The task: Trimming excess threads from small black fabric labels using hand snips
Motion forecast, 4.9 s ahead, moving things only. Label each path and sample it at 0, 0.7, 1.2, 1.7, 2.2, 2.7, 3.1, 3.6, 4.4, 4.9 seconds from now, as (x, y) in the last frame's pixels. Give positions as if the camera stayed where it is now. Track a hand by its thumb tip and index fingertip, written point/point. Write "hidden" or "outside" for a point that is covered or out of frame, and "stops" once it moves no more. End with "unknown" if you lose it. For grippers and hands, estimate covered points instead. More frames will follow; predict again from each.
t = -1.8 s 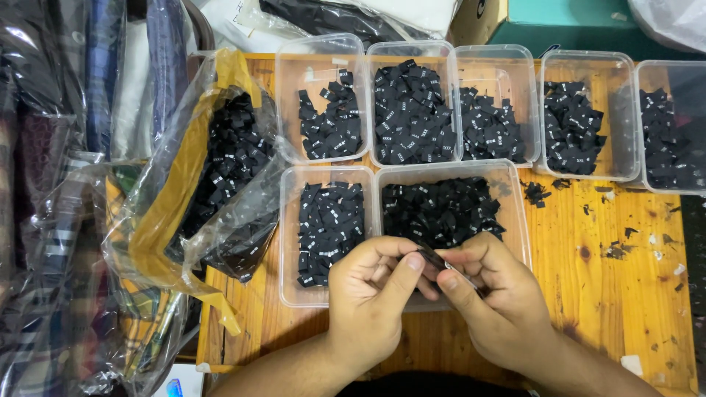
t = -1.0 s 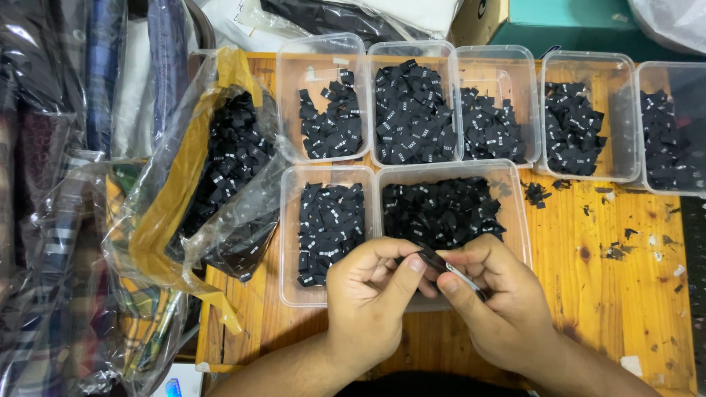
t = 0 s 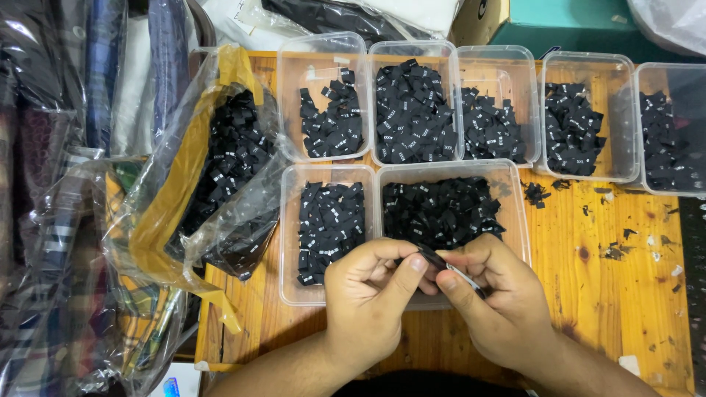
black thread snips: (451, 269) (453, 263) (488, 263) (490, 259) (486, 263) (493, 267) (485, 272) (484, 262) (496, 261) (463, 260)
small black fabric label: (425, 254) (430, 253) (441, 258) (441, 269) (441, 266) (449, 275) (443, 273) (446, 266) (445, 265) (429, 251)
left hand: (421, 261)/(422, 258) (423, 261)/(429, 257) (431, 264)/(437, 246) (447, 285)/(435, 245) (440, 279)/(425, 248) (432, 288)/(419, 251) (438, 280)/(424, 245) (439, 273)/(443, 264) (442, 277)/(441, 247) (419, 258)/(422, 256)
right hand: (446, 279)/(445, 266) (458, 273)/(454, 260) (459, 267)/(454, 246) (466, 264)/(470, 274) (461, 270)/(467, 279) (464, 276)/(456, 265) (448, 279)/(454, 279) (450, 275)/(453, 268) (459, 272)/(460, 269) (477, 265)/(450, 257)

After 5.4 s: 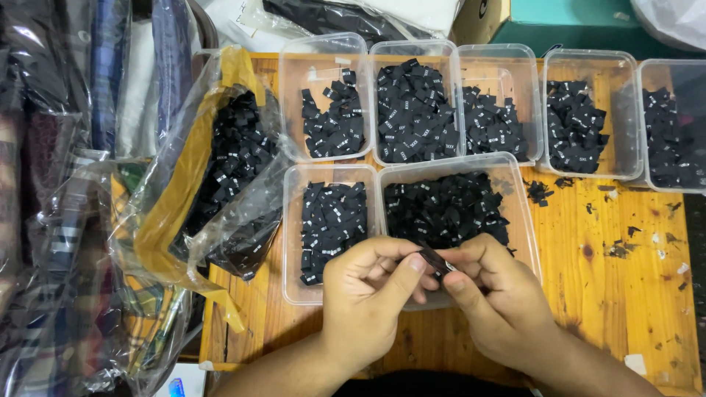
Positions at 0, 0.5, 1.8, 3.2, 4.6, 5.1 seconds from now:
black thread snips: (447, 267) (447, 269) (446, 270) (506, 238) (548, 207) (547, 235)
left hand: (420, 260)/(424, 259) (419, 261)/(421, 257) (414, 261)/(418, 261) (412, 265)/(422, 231) (382, 198)/(391, 195) (392, 210)/(399, 208)
right hand: (451, 280)/(441, 264) (447, 283)/(440, 263) (443, 280)/(439, 262) (473, 245)/(474, 255) (521, 212)/(549, 218) (496, 243)/(515, 229)

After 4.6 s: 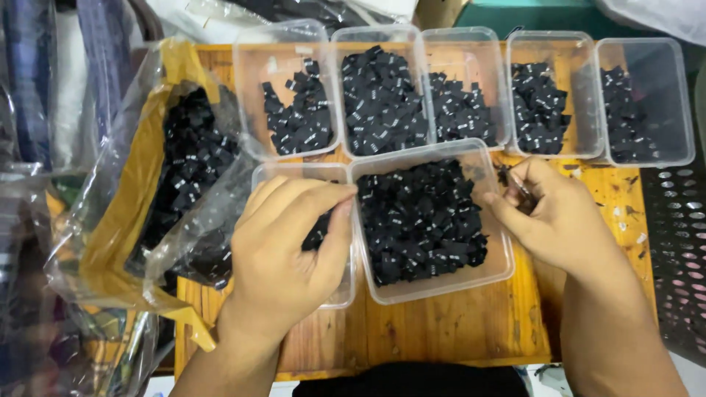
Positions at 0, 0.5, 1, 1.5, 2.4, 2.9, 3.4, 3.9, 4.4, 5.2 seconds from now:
black thread snips: (520, 191) (519, 220) (427, 231) (527, 219) (528, 264) (544, 223) (526, 241) (510, 226) (527, 231) (493, 237)
small black fabric label: hidden hidden hidden (422, 231) (421, 237) (423, 229) (418, 234) (425, 258) (417, 229) (425, 249)
left hand: (345, 200)/(355, 196) (356, 213)/(363, 210) (357, 222)/(364, 218) (409, 244)/(412, 231) (409, 244)/(410, 241) (397, 240)/(404, 231) (408, 247)/(410, 236) (401, 252)/(417, 253) (393, 240)/(405, 224) (414, 254)/(417, 246)
right hand: (493, 197)/(520, 202) (470, 232)/(487, 216) (434, 240)/(435, 228) (445, 229)/(503, 231) (440, 241)/(501, 253) (451, 234)/(511, 239) (438, 229)/(499, 250) (436, 255)/(493, 247) (440, 238)/(499, 248) (432, 249)/(428, 239)

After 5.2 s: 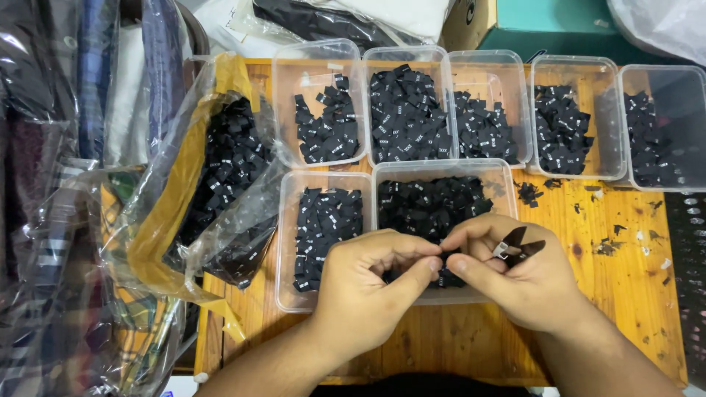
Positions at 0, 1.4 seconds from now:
black thread snips: (512, 250) (473, 242)
small black fabric label: (447, 257) (433, 236)
left hand: (437, 261)/(440, 253) (422, 245)/(425, 233)
right hand: (452, 258)/(449, 249) (470, 255)/(464, 232)

